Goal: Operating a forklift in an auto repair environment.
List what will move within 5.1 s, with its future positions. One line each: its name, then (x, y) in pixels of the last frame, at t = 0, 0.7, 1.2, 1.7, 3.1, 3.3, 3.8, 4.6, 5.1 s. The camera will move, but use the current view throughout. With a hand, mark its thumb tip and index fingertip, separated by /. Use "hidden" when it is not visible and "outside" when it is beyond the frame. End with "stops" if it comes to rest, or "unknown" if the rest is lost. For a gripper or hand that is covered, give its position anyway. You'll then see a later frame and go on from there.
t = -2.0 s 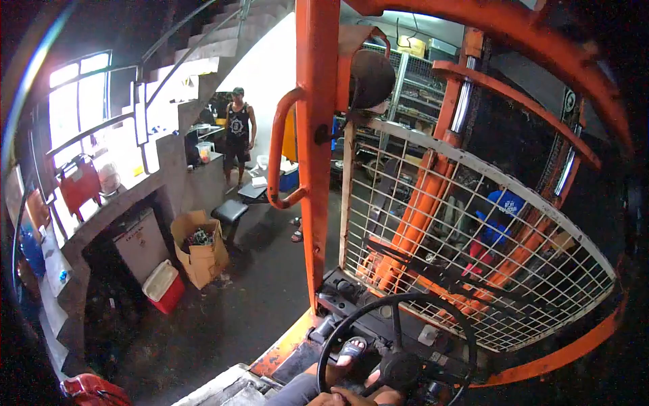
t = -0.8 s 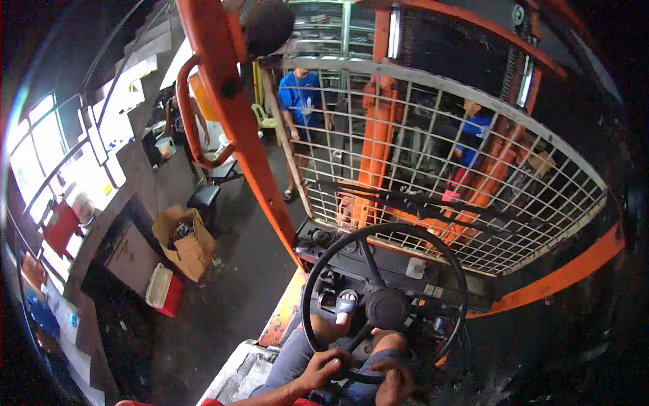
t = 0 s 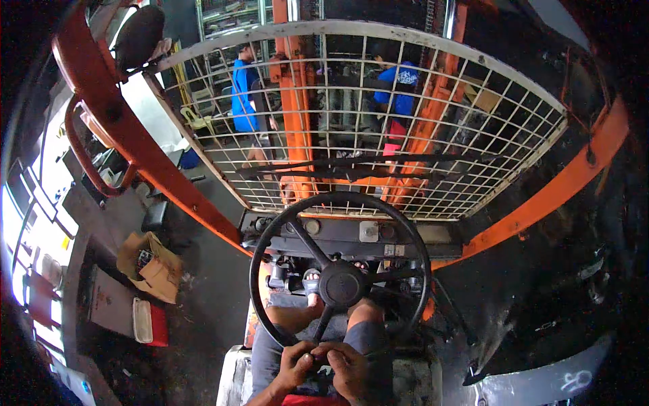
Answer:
long black tilt lever with knob: (451, 310) (451, 310) (451, 310) (451, 310) (448, 286) (453, 287) (441, 298) (434, 305) (432, 292)
left hand: (310, 357)/(319, 350) (335, 353)/(343, 343) (259, 338)/(265, 328) (292, 320)/(289, 311) (297, 325)/(308, 301) (297, 322)/(306, 300) (296, 326)/(304, 309) (299, 326)/(296, 328) (297, 318)/(296, 312)
right hand: (330, 354)/(321, 349) (409, 343)/(406, 337) (442, 341)/(446, 331) (401, 327)/(415, 322) (487, 305)/(488, 290) (484, 302)/(484, 293) (468, 307)/(463, 305) (470, 302)/(464, 307) (462, 307)/(463, 312)

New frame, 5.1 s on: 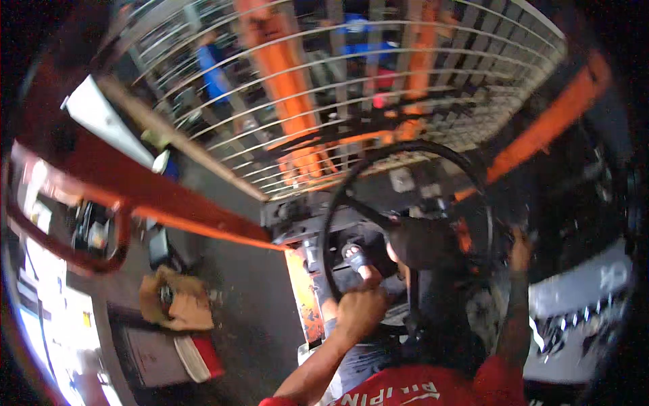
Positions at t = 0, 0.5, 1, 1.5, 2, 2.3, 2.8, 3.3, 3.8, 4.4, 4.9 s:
black steering wheel: (414, 242) (408, 245) (420, 246) (405, 249) (402, 248) (404, 248) (413, 245) stops
black lift control lever: hidden (494, 236) (493, 225) (495, 231) (499, 222) (506, 221) (505, 233) (492, 241) (490, 251) stops
long black tilt lever with knob: (503, 225) (542, 213) stops
left hand: (385, 299)/(381, 293) (382, 313)/(373, 302) (461, 322)/(459, 309) (450, 330)/(449, 316) (450, 333)/(452, 315) (447, 333)/(447, 317) (451, 327)/(446, 318) (448, 328)/(443, 320) (446, 329)/(440, 322) (448, 325)/(438, 321) (443, 330)/(436, 326)
right hand: (518, 232)/(518, 237) (500, 248)/(508, 246) (493, 241)/(495, 229) (535, 237)/(518, 235) (526, 222)/(514, 227) (529, 224)/(517, 228) (511, 243)/(512, 232) (492, 253)/(496, 245) (487, 262)/(492, 255) stops

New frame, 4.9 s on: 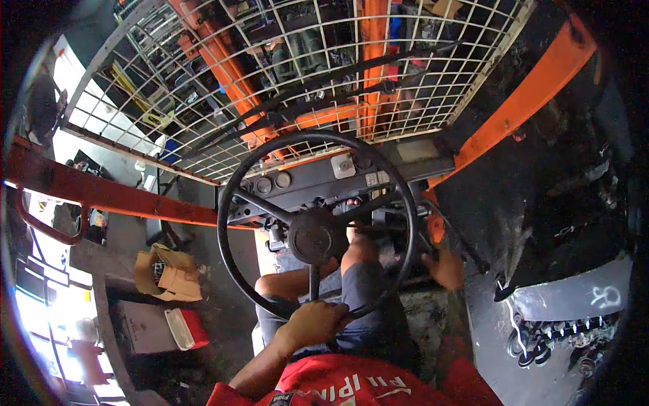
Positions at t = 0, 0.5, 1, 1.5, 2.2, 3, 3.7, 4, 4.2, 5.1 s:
left hand: (344, 323)/(341, 318) (332, 324)/(329, 320) stops

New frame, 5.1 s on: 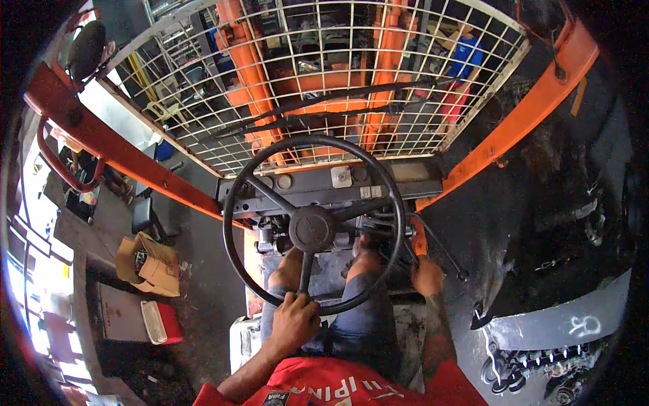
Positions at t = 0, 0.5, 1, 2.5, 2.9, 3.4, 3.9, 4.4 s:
black lift control lever: (412, 253) (411, 255) (402, 242) (411, 247) stops
long black tilt lever with knob: (441, 247) (441, 247) (441, 247) (419, 246) (407, 243) (424, 244) stops
left hand: (314, 317)/(315, 309) (314, 319)/(312, 312) (309, 313)/(309, 307) (310, 317)/(309, 310) (302, 319)/(299, 314) (313, 316)/(310, 313) stops
right hand: (415, 265)/(421, 258) (413, 270)/(420, 261) (411, 259)/(418, 246) (426, 271)/(433, 271) (412, 268)/(420, 269) (431, 274)/(439, 272) stops

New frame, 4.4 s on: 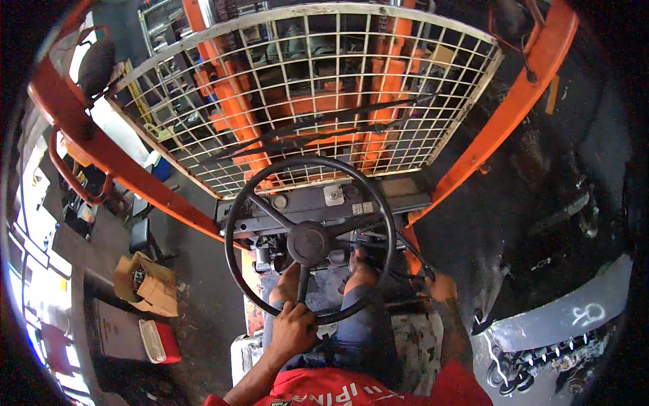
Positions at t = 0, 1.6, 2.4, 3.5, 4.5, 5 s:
black steering wheel: (308, 242) (310, 241) (312, 244) (321, 228) (318, 214) (338, 236)
long black tilt lever with knob: (416, 254) (447, 252) stops
left hand: (313, 326)/(312, 321) (280, 308)/(284, 300) (257, 298)/(257, 291) (252, 184)/(248, 180) (248, 218)/(251, 218) (409, 175)/(398, 167)
right hand: (427, 279)/(433, 279) (411, 290)/(424, 282) (422, 296)/(423, 291) (407, 276)/(410, 269) (418, 284)/(420, 281) (429, 313)/(433, 307)

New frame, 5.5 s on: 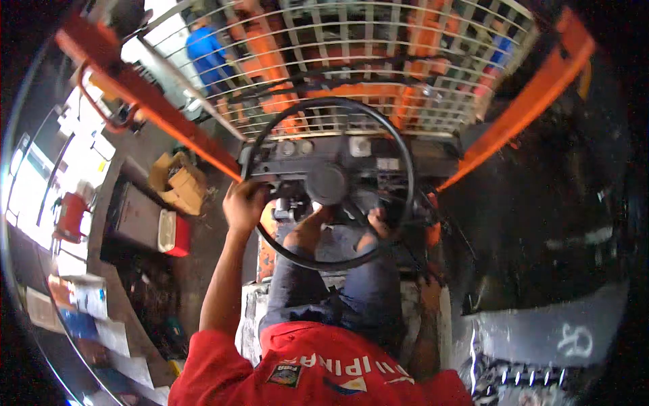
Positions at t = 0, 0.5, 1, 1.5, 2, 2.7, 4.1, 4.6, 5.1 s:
black steering wheel: (328, 184) (337, 199) (350, 180) (349, 183) (346, 188) (347, 191) (372, 184) (386, 185) (385, 183)
left hand: (261, 190)/(254, 193) (360, 285)/(361, 283) (435, 246)/(435, 232) (452, 193)/(448, 187) (450, 175)/(444, 171) (338, 264)/(331, 257) (293, 121)/(284, 121) (296, 187)/(288, 190) (349, 269)/(349, 269)
right hand: (419, 277)/(422, 274) (399, 288)/(404, 283) (356, 276)/(358, 267) (420, 252)/(425, 244) (441, 257)/(445, 252) (433, 267)/(436, 265) (437, 135)/(436, 131) (431, 117)/(432, 113) (462, 146)/(458, 143)

